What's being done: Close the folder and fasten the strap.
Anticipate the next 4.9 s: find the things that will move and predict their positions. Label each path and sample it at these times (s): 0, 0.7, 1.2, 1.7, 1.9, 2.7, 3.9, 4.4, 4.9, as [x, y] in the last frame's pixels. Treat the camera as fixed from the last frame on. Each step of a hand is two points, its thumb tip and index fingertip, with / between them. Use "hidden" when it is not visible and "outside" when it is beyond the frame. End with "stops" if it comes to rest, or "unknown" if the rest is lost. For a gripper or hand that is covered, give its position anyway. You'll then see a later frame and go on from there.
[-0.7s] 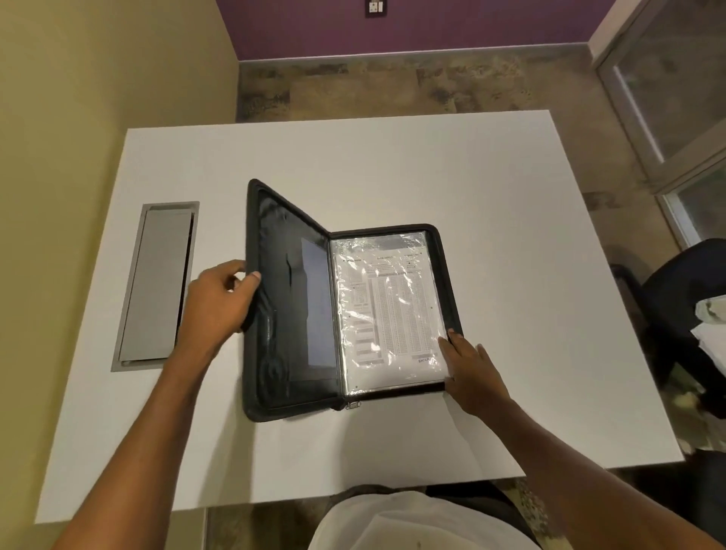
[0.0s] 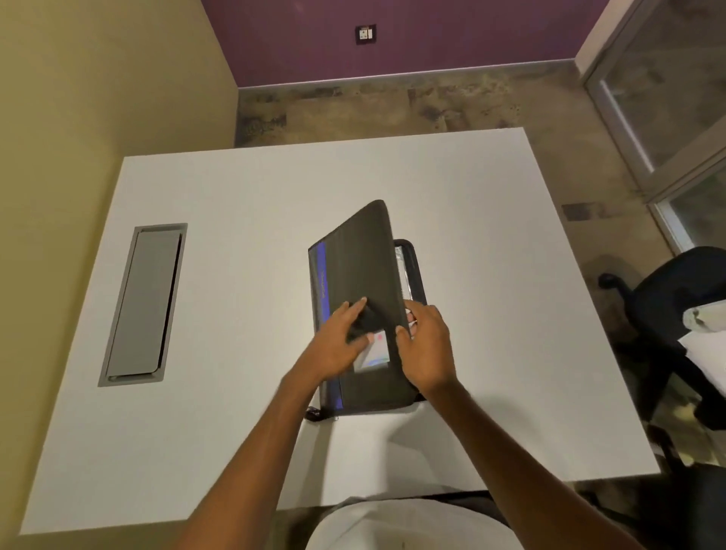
black zippered portfolio folder: [363, 315] [373, 322] [374, 323] [374, 325] [375, 327] [377, 328] [380, 318] [381, 319] [375, 324]
left hand: [371, 336]/[363, 298] [396, 375]/[388, 334] [324, 418]/[322, 408] [323, 422]/[328, 423] [328, 424]/[332, 426] [321, 425]/[328, 431] [439, 398]/[449, 370] [438, 388]/[449, 364] [433, 397]/[442, 377]
right hand: [402, 327]/[401, 302] [427, 368]/[427, 344] [367, 421]/[362, 420] [335, 435]/[336, 426] [342, 430]/[342, 442] [434, 408]/[438, 416] [464, 380]/[467, 387] [445, 311]/[451, 316] [426, 251]/[432, 253]

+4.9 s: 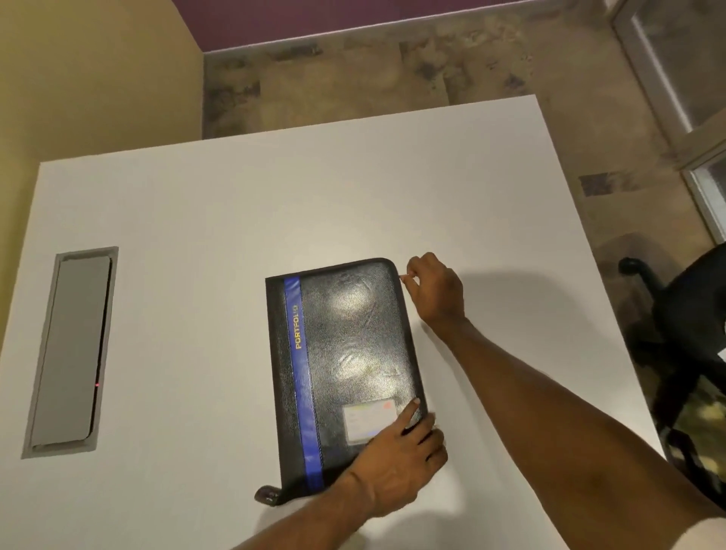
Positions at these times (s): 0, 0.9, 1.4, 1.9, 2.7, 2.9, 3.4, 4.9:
black zippered portfolio folder: [345, 376] [348, 371] [345, 368] [345, 364] [342, 367] [343, 374] [347, 388] [239, 267]
left hand: [417, 469]/[429, 442] [347, 275]/[341, 270] [348, 272]/[340, 269] [357, 282]/[348, 272] [346, 298]/[339, 272] [336, 320]/[323, 289] [304, 399]/[283, 366] [199, 293]/[184, 288]
right hand: [408, 278]/[415, 281] [403, 264]/[407, 269] [356, 250]/[359, 250] [306, 261]/[311, 259] [293, 257]/[288, 257] [324, 258]/[319, 242] [388, 384]/[405, 340] [277, 283]/[299, 264]

